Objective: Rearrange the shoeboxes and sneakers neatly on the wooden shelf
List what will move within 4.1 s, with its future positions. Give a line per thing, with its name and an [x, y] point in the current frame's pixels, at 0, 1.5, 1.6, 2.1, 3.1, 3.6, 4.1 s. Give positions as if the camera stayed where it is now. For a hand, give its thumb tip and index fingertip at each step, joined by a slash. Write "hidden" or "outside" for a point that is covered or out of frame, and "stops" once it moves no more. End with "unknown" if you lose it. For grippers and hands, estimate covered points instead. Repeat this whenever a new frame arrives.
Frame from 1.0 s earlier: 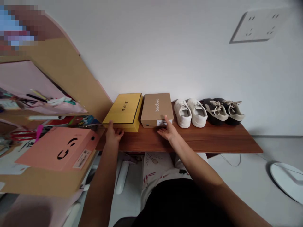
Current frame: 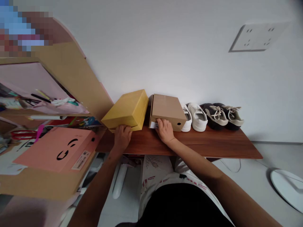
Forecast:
white sneaker: [197, 117] [197, 117] [197, 113] [204, 114] stops
black sneaker with cream laces: [214, 115] [214, 115] [214, 115] [214, 115] [217, 113] [225, 114] [222, 117]
black sneaker with cream laces: [231, 115] [231, 115] [231, 115] [231, 115] [233, 112] [241, 109] [232, 111]
left hand: [130, 132]/[131, 130] [175, 134]/[175, 126] [192, 128]/[191, 121] [187, 117]/[186, 119] [225, 132]/[227, 121] [225, 119]/[225, 119] [222, 130]/[218, 124]
right hand: [158, 127]/[156, 121] [193, 124]/[199, 118] [197, 123]/[205, 117] [211, 121]/[207, 121] [234, 121]/[238, 119] [250, 117]/[248, 118] [242, 118]/[241, 118]

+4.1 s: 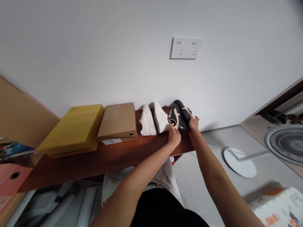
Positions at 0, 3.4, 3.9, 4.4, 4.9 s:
yellow shoebox: [74, 130] [75, 127] [62, 125] [69, 133] [68, 133]
left hand: [177, 130]/[174, 124] [57, 146]/[66, 146] [33, 147]/[37, 143] [45, 147]/[45, 145] [38, 147]/[36, 149]
right hand: [192, 116]/[192, 116] [75, 134]/[88, 123] [64, 139]/[77, 136] [77, 143]/[85, 143] [75, 146]/[87, 140]

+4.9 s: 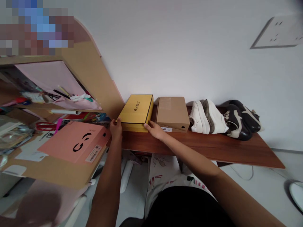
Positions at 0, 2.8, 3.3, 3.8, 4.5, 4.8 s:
brown cardboard shoebox: [172, 113] [170, 105] [168, 110] stops
left hand: [119, 118]/[116, 119] [158, 114]/[156, 113] [158, 118]/[155, 115] unknown

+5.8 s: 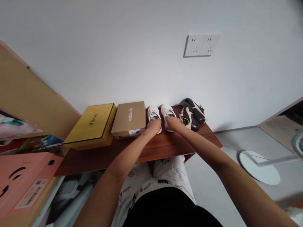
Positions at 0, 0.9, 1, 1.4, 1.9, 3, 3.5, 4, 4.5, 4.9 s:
yellow shoebox: [92, 125] [92, 125] [92, 125] [92, 125] [92, 125] [92, 125] [92, 126] [74, 122] [85, 123] [93, 126]
brown cardboard shoebox: [129, 119] [129, 119] [129, 119] [129, 119] [129, 119] [129, 119] [131, 120] [130, 110] [131, 119] [130, 121]
black sneaker with cream laces: [189, 117] [187, 116] [187, 116] [182, 111] [184, 111] [184, 115] stops
right hand: [166, 131]/[166, 122] [198, 119]/[201, 120] [198, 120]/[201, 118] [197, 123]/[199, 117] [196, 124]/[197, 119] [135, 132]/[137, 136] [136, 126]/[137, 131] [127, 129]/[142, 122] [126, 135]/[125, 129] [127, 139]/[125, 136]

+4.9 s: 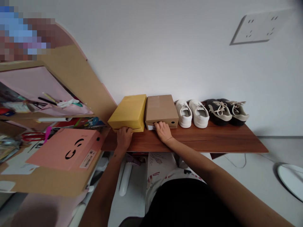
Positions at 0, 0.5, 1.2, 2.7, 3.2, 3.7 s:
black sneaker with cream laces: [218, 112] [218, 112] [218, 112] [220, 109] [222, 106] [226, 109]
black sneaker with cream laces: [236, 112] [236, 112] [236, 112] [237, 108] [239, 105] [237, 108]
left hand: [132, 134]/[132, 133] [135, 133]/[132, 132] [193, 124]/[192, 116] [229, 122]/[228, 113] [223, 113]/[224, 114] [228, 125]/[222, 116]
right hand: [158, 128]/[155, 125] [159, 127]/[155, 124] [198, 120]/[208, 112] [234, 117]/[239, 113] [250, 113]/[252, 113] [251, 120]/[255, 120]

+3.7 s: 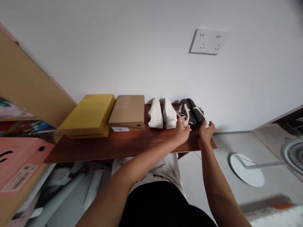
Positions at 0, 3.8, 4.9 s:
left hand: [186, 127]/[182, 119] [64, 127]/[61, 126] [118, 135]/[118, 131]
right hand: [206, 122]/[209, 122] [89, 126]/[98, 123] [137, 115]/[143, 109]

